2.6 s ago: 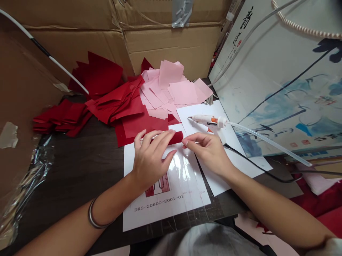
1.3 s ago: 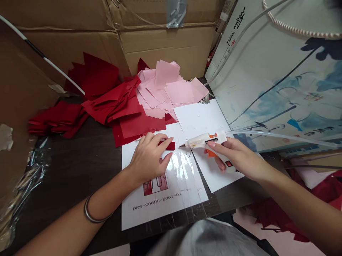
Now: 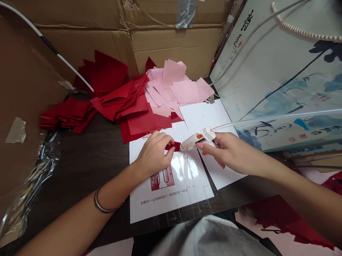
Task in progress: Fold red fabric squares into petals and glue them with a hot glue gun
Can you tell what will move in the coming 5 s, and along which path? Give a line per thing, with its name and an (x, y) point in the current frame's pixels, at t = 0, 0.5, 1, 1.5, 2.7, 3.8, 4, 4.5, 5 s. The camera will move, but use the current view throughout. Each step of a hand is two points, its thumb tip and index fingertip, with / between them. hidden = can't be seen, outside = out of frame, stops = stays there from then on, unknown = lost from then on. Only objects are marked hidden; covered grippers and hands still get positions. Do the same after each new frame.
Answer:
white hot glue gun: (199, 139) (199, 139) (200, 140) (199, 138) (219, 121) stops
folded red fabric petal: (175, 146) (175, 146) (175, 146) (175, 146) (173, 136) (190, 164) (190, 163) stops
left hand: (173, 147)/(174, 147) (173, 147)/(175, 147) (171, 146)/(175, 147) (171, 145)/(173, 147) (173, 141)/(178, 134) (190, 169)/(193, 168) (191, 168)/(193, 167) (191, 167)/(193, 167) (188, 165)/(192, 165)
right hand: (198, 144)/(204, 155) (198, 144)/(205, 155) (197, 144)/(208, 153) (196, 144)/(198, 151) (216, 153)/(221, 136) (196, 151)/(194, 156) (197, 151)/(196, 159) (196, 150)/(193, 157) (196, 151)/(189, 155)

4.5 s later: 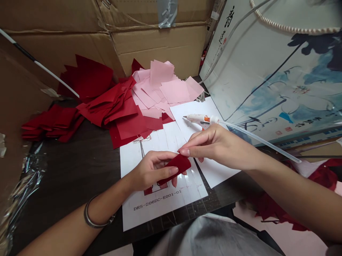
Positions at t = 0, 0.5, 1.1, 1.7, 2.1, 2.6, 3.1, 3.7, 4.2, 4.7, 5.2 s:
folded red fabric petal: (178, 165) (177, 164) (177, 163) (178, 162) (177, 161) (176, 161) (175, 149) (173, 145) (170, 146) (168, 150) (163, 132)
left hand: (180, 169)/(184, 169) (177, 168)/(182, 167) (179, 167)/(184, 165) (176, 155)/(179, 157) (176, 154)/(178, 156) (175, 156)/(178, 154) (168, 151)/(172, 151) (164, 148)/(172, 145) (164, 147)/(174, 143) (167, 142)/(171, 139) (153, 120)/(167, 117)
right hand: (182, 153)/(180, 160) (182, 153)/(177, 158) (184, 152)/(179, 159) (184, 154)/(178, 160) (182, 153)/(175, 157) (181, 152)/(177, 155) (181, 150)/(172, 152) (181, 139)/(166, 150) (179, 140)/(170, 148) (180, 137)/(168, 145) (172, 127)/(166, 125)

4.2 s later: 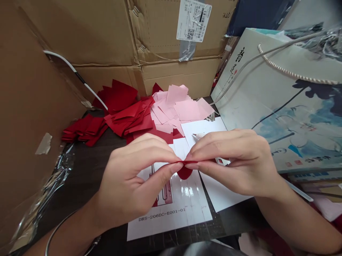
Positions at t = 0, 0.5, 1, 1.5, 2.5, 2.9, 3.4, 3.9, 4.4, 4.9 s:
folded red fabric petal: (185, 169) (182, 170) (179, 156) (177, 156) (182, 157) (180, 162) (177, 168) (177, 161) (176, 157) (174, 161)
left hand: (179, 168)/(188, 167) (181, 163)/(185, 162) (173, 145)/(183, 143) (179, 151)/(181, 147) (173, 158)/(185, 158) (173, 160)/(188, 161) (177, 159)/(188, 161) (171, 155)/(181, 157) (182, 163)/(191, 144) (174, 159)/(186, 155)
right hand: (192, 165)/(185, 171) (192, 160)/(183, 167) (187, 152)/(182, 151) (182, 154)/(182, 150) (193, 156)/(181, 157) (191, 160)/(183, 164) (190, 161)/(186, 169) (190, 157)/(183, 163) (185, 159)/(181, 165) (182, 160)/(176, 163)

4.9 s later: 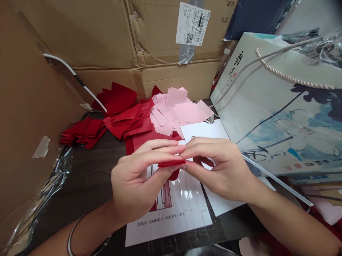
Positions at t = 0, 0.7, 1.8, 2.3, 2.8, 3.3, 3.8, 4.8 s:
folded red fabric petal: (173, 166) (172, 169) (177, 175) (174, 166) (176, 168) (175, 166) (180, 172) (174, 169)
left hand: (174, 164)/(185, 160) (177, 167)/(188, 166) (174, 162)/(192, 156) (171, 154)/(173, 154) (172, 157)/(176, 154) (173, 156)/(175, 154) (173, 158)/(176, 163) (172, 156)/(176, 157)
right hand: (182, 165)/(175, 168) (182, 165)/(175, 167) (182, 167)/(181, 174) (176, 160)/(176, 160) (180, 154)/(179, 155) (180, 154)/(178, 154) (181, 155)/(179, 161) (180, 162)/(177, 163)

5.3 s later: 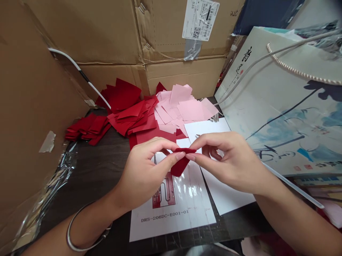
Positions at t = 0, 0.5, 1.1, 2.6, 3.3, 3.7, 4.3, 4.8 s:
folded red fabric petal: (181, 161) (184, 161) (184, 168) (174, 154) hidden hidden hidden hidden
left hand: (183, 153)/(185, 153) (182, 155)/(182, 152) (180, 151)/(186, 157) (177, 145)/(179, 142) unknown
right hand: (190, 156)/(188, 158) (193, 147)/(193, 161) (190, 152)/(191, 160) (174, 153)/(175, 157) (174, 146)/(172, 148) (173, 146)/(171, 149) (173, 148)/(172, 150) (173, 150)/(172, 152)

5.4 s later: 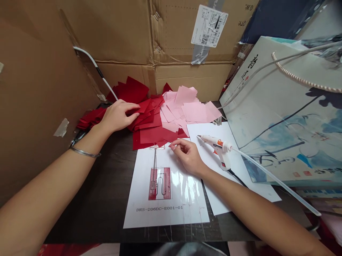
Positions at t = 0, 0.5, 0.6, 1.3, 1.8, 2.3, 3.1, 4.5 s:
red fabric square: (142, 108) (176, 140) (176, 146) (170, 146) (177, 153) (176, 144) (176, 144) (175, 148)
left hand: (138, 113)/(140, 107) (164, 132)/(163, 136) (168, 138)/(167, 141) (166, 143)/(162, 136) (165, 157)/(172, 157) (164, 142)/(164, 133) (171, 145)/(168, 147) (171, 148)/(167, 147)
right hand: (172, 146)/(171, 149) (177, 143)/(176, 132) (176, 144)/(173, 139) (173, 147)/(171, 144) (188, 158)/(181, 156) (193, 153)/(179, 150) (181, 148)/(181, 138) (177, 154)/(178, 142)

